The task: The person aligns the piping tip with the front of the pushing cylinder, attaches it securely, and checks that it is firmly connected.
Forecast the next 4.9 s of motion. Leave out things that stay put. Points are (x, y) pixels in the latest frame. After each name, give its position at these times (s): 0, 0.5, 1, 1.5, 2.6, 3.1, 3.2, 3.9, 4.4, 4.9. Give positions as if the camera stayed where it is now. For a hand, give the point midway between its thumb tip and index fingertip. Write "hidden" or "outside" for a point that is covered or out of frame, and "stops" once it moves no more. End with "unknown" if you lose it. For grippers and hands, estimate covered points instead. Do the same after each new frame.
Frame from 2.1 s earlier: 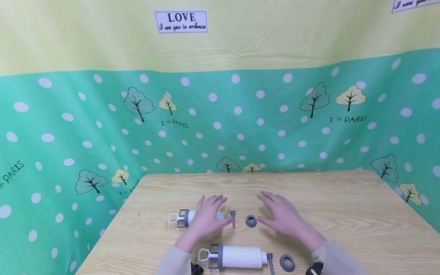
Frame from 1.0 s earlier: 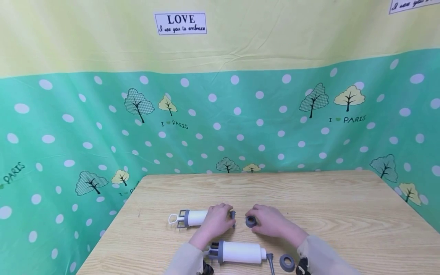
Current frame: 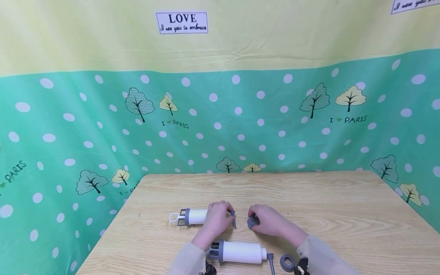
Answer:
thin gray piping tip: (234, 219) (234, 219) (234, 214) (233, 210) (241, 213) (246, 215) stops
gray screw ring: (252, 222) (254, 219) (253, 216) (252, 215) (247, 219) stops
left hand: (232, 217) (229, 214) (228, 211) (227, 208) (235, 213) (240, 218) (241, 218) (243, 219) (243, 220) (229, 207)
right hand: (248, 225) (250, 223) (249, 219) (249, 217) (243, 222) stops

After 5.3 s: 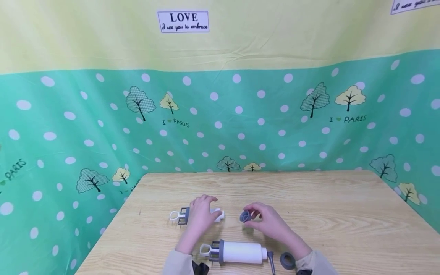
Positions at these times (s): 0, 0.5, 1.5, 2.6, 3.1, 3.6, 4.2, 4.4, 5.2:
white piping cylinder with plunger: (198, 215) (199, 215) (200, 217) (210, 212) (212, 209) stops
thin gray piping tip: (247, 215) (249, 211) stops
gray screw ring: (245, 216) (246, 213) (244, 212) (242, 209) stops
left hand: (217, 207) (214, 217) (216, 218) (225, 212) (228, 210) (232, 212) stops
right hand: (242, 219) (243, 215) (241, 213) (239, 210) stops

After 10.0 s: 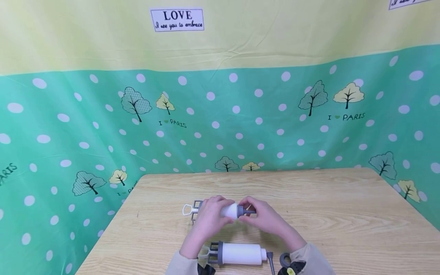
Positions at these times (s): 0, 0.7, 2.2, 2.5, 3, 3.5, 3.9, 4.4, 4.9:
white piping cylinder with plunger: (212, 210) (212, 210) (211, 209) (211, 208) (206, 211) (206, 216) stops
thin gray piping tip: (250, 212) (249, 212) (248, 209) (248, 209) (242, 212) (239, 215) (239, 217) stops
gray screw ring: (241, 211) (240, 210) (240, 208) (239, 208) (233, 211) (232, 216) stops
left hand: (232, 214) (232, 214) (232, 212) (231, 212) (225, 214) (224, 218) (224, 221) (225, 218) (239, 218)
right hand: (236, 214) (236, 212) (236, 212) (235, 212) (230, 214) (230, 219) (230, 220) (235, 218) (254, 219)

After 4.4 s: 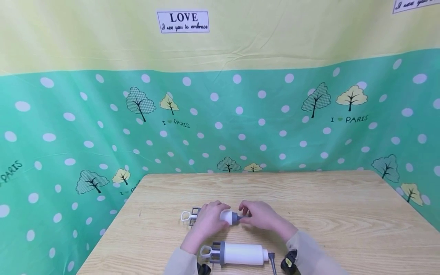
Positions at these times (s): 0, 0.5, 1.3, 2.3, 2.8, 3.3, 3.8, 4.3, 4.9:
thin gray piping tip: (272, 263) (272, 263) (272, 263) (271, 262) (270, 242) (262, 222) (259, 213) (261, 216) (265, 217)
gray screw ring: (290, 260) (290, 260) (290, 260) (289, 254) (284, 239) (275, 229) (265, 218) stops
left hand: (227, 218) (242, 218) (272, 250) (271, 252) (267, 234) (257, 219) (254, 213) (257, 216) (260, 221)
right hand: (238, 218) (256, 220) (279, 241) (285, 256) (282, 241) (272, 230) (262, 222) stops

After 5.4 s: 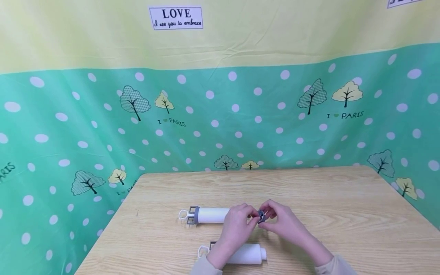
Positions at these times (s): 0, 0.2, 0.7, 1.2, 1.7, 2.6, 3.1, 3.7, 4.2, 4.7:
white piping cylinder with plunger: (236, 254) (236, 254) (236, 254) (236, 254) (236, 254) (233, 253) (233, 241) (235, 236) stops
thin gray piping tip: (263, 215) (263, 215) (265, 215) (266, 220) (272, 228) (272, 232) (273, 233) stops
gray screw ring: (261, 217) (261, 217) (262, 218) (263, 221) (269, 229) (269, 234) (269, 234) (267, 232) stops
left hand: (258, 219) (258, 219) (259, 221) (257, 225) (257, 247) (253, 257) (252, 241) (255, 237) stops
right hand: (257, 220) (257, 220) (258, 222) (261, 225) (268, 232) (268, 237) (266, 236) (264, 235) (263, 236) (261, 233)

